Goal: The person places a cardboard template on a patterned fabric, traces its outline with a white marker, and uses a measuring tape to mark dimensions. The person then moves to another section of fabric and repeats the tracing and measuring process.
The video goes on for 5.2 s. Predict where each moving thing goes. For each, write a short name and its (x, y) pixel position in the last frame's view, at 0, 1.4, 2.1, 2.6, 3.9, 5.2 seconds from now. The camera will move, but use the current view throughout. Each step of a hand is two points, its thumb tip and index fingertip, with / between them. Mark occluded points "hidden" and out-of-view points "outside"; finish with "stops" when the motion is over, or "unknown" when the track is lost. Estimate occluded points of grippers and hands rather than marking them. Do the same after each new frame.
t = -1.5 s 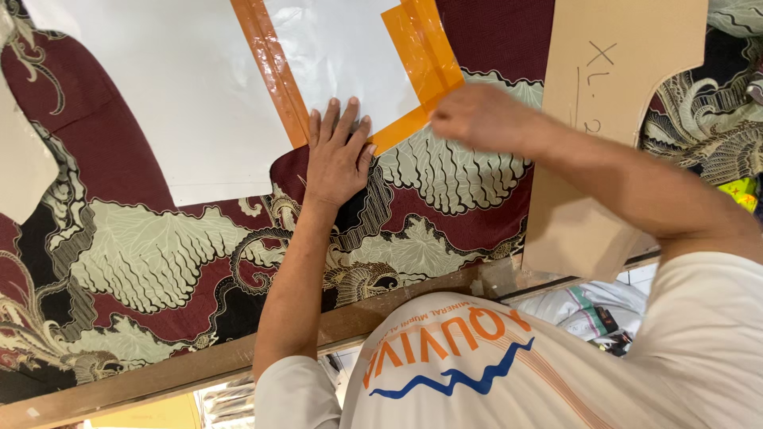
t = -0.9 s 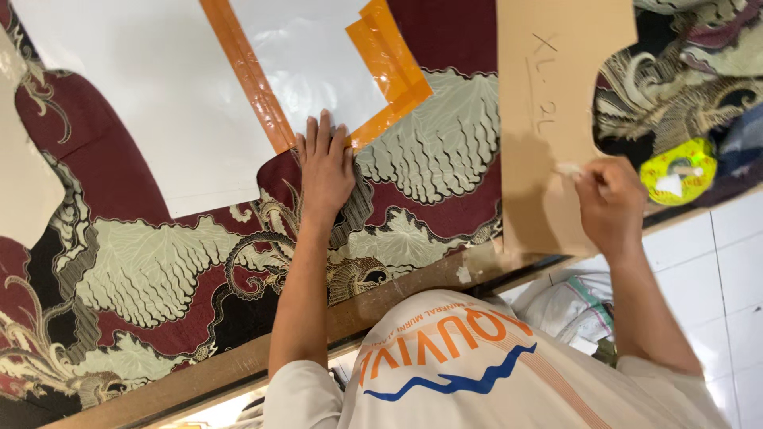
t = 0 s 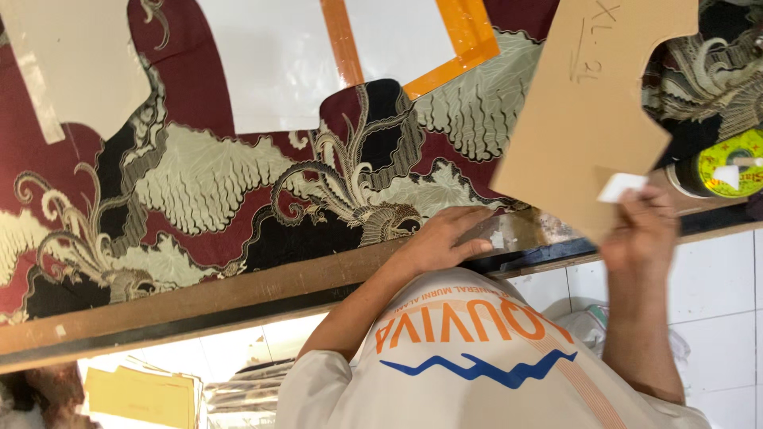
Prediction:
brown cardboard template marked XL-2L: (590, 95) (357, 60) (359, 59) (362, 61) (363, 63) (359, 57)
white tailor's chalk: (622, 188) hidden hidden hidden hidden (407, 84)
left hand: (485, 248)/(486, 213) (248, 102)/(246, 97) (251, 109)/(233, 97) (257, 113)/(223, 95) (308, 118)/(305, 99) (309, 118)/(311, 99)
right hand: (625, 192)/(636, 189) (490, 65)/(500, 55) (483, 62)/(496, 36) (484, 62)/(494, 38) (484, 62)/(495, 33) (408, 86)/(403, 69)

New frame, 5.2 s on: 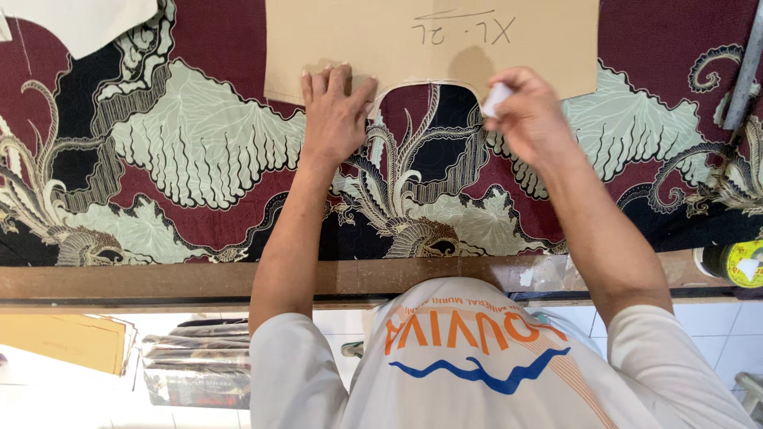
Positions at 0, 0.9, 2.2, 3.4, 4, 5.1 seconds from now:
white tailor's chalk: (496, 100) (370, 115) (370, 113) (396, 84) (415, 82) (443, 80)
left hand: (366, 105)/(374, 83) (366, 107)/(378, 80) (367, 99)/(379, 77) (356, 99)/(381, 76) (366, 105)/(389, 81) (405, 104)/(428, 72)
right hand: (497, 103)/(496, 82) (381, 124)/(372, 111) (394, 119)/(387, 117) (422, 94)/(406, 84) (438, 90)/(429, 80) (460, 91)/(453, 81)

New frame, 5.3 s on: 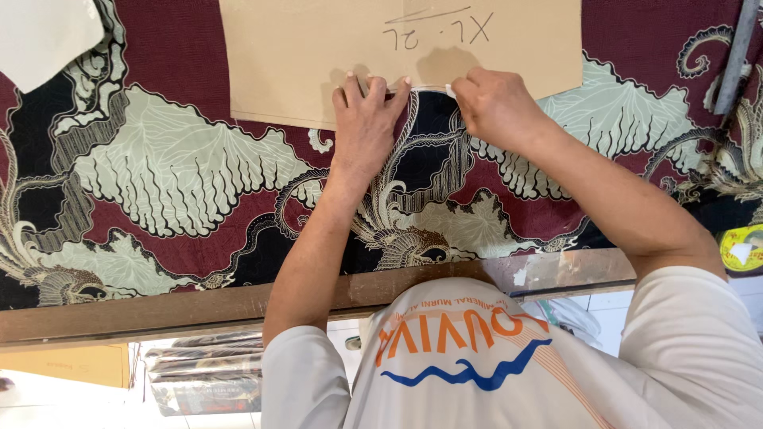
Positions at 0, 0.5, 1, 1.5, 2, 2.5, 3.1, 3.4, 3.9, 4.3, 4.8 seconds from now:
white tailor's chalk: (451, 89) (456, 92) (460, 98) (547, 89) (528, 100) (524, 80) (497, 103) (478, 118) (472, 122) (506, 105) (548, 84)
left hand: (381, 109)/(404, 77) (416, 113)/(405, 78) (416, 113)/(406, 78) (415, 114)/(407, 77) (438, 122)/(427, 78) (465, 129)/(457, 90) (464, 130)/(456, 92) (464, 131)/(456, 90) (464, 130)/(455, 91) (465, 130)/(455, 91) (368, 121)/(365, 87)
right hand: (461, 97)/(458, 90) (462, 96)/(458, 81) (465, 104)/(462, 94) (554, 90)/(556, 80) (539, 105)/(538, 96) (528, 78)/(533, 77) (499, 108)/(504, 104) (493, 123)/(487, 114) (488, 127)/(481, 120) (532, 126)/(526, 115) (559, 88)/(562, 91)

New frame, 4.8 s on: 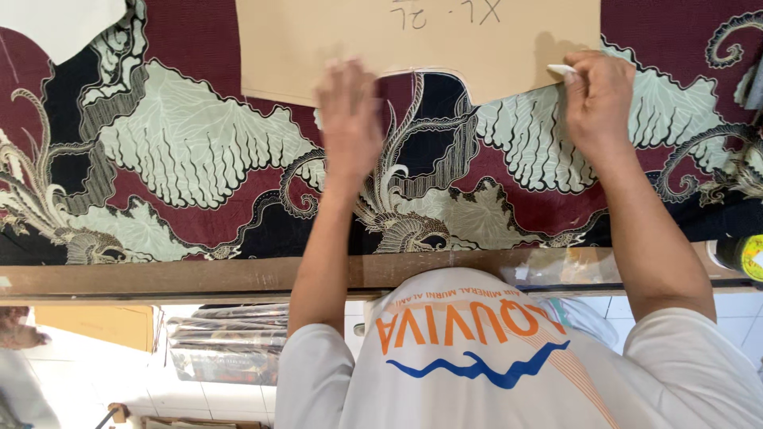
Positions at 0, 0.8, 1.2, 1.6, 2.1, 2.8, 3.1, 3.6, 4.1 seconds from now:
brown cardboard template marked XL-2L: (420, 33) (407, 34) (405, 34) (402, 36) (392, 39) (397, 40) (416, 21) (435, 16) outside
white tailor's chalk: (560, 70) (565, 69) (442, 88) (355, 102) (335, 108) (543, 64) (601, 48) (588, 47) outside
left hand: (374, 103)/(372, 68) (339, 102)/(330, 74) (335, 103)/(330, 76) (333, 105)/(328, 77) (333, 107)/(328, 77) (334, 106)/(328, 76) (333, 101)/(328, 69) (335, 102)/(326, 69) (335, 98)/(312, 64)
right hand: (572, 75)/(575, 78) (577, 77)/(577, 78) (454, 89)/(458, 86) (362, 106)/(357, 93) (350, 117)/(337, 106) (557, 61)/(551, 58) (607, 45)/(615, 39) (591, 37)/(599, 34) outside

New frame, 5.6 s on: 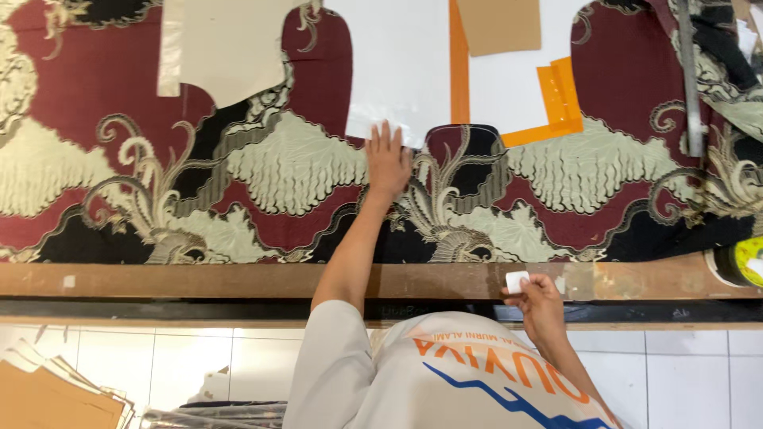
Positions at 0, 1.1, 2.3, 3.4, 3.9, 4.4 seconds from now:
white tailor's chalk: (516, 282) (539, 367) outside hidden outside outside
left hand: (408, 148)/(399, 127) (396, 269)/(397, 258) outside outside outside outside
right hand: (524, 280)/(525, 279) (523, 357)/(532, 361) outside outside outside outside

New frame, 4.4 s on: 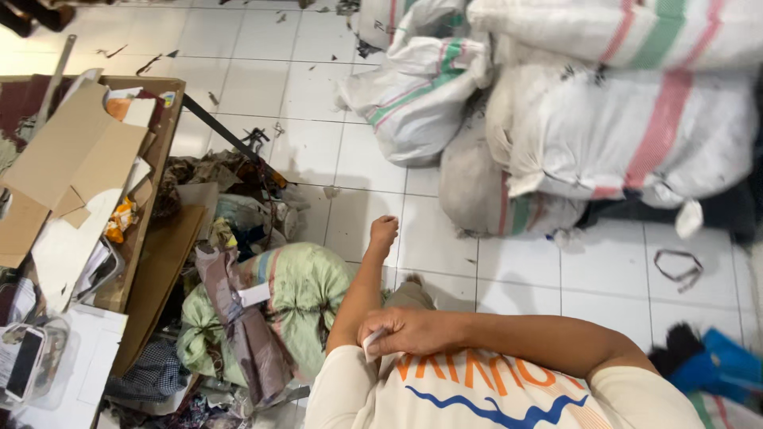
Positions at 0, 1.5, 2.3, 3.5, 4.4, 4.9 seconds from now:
white tailor's chalk: (373, 342) outside hidden outside stops
left hand: (400, 216)/(401, 216) (235, 58)/(239, 64) outside outside outside outside
right hand: (374, 351)/(370, 351) outside outside outside outside unknown

